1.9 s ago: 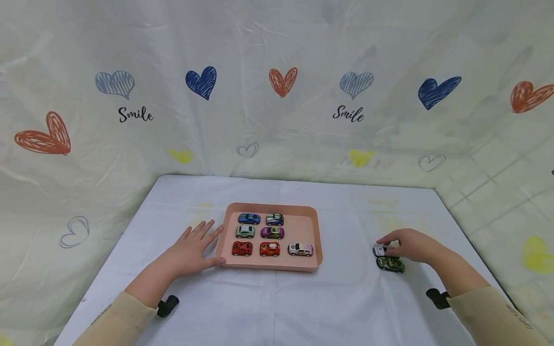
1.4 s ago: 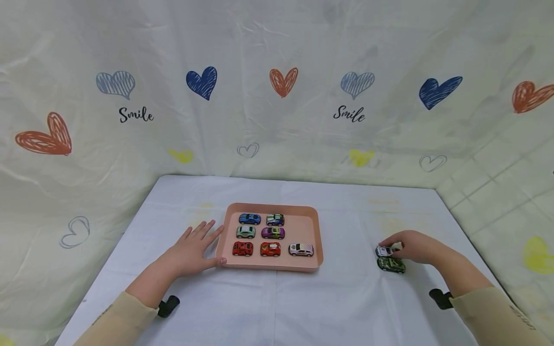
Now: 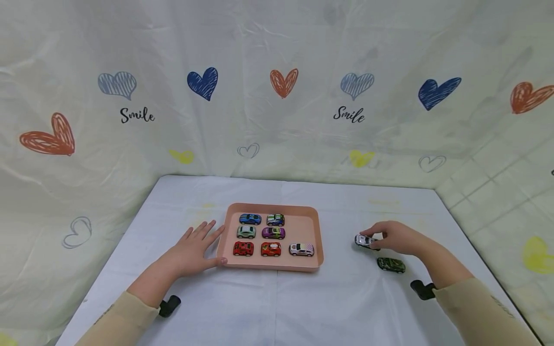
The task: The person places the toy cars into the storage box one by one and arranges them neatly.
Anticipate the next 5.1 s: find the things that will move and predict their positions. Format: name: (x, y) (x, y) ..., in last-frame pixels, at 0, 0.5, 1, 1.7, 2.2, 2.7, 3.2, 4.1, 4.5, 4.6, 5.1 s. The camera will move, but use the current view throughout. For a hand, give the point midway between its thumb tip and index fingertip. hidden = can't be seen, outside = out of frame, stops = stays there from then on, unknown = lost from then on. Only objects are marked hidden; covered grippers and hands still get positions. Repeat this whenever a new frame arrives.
white and black toy car: (367, 242) (347, 231) (320, 226) (299, 230) stops
right hand: (372, 243) (351, 231) (326, 227) (304, 230) (304, 235) (303, 235) (303, 234) (314, 228) (334, 232) (340, 234) (368, 244)

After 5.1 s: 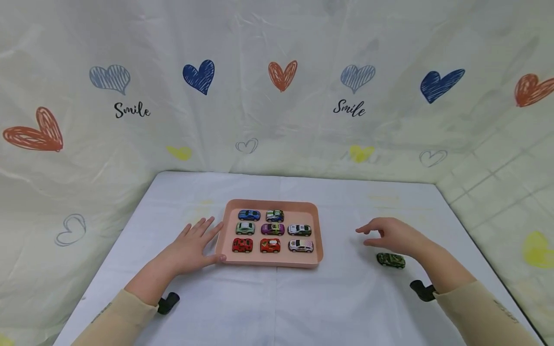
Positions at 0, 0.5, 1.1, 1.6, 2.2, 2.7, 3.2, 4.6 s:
green camouflage toy car: (390, 259) (390, 259) (392, 259) (389, 257) (375, 247) (357, 234) (331, 220) (298, 215)
right hand: (368, 240) (388, 256) (393, 261) (391, 260) (377, 248) (359, 236) (332, 223) (298, 218)

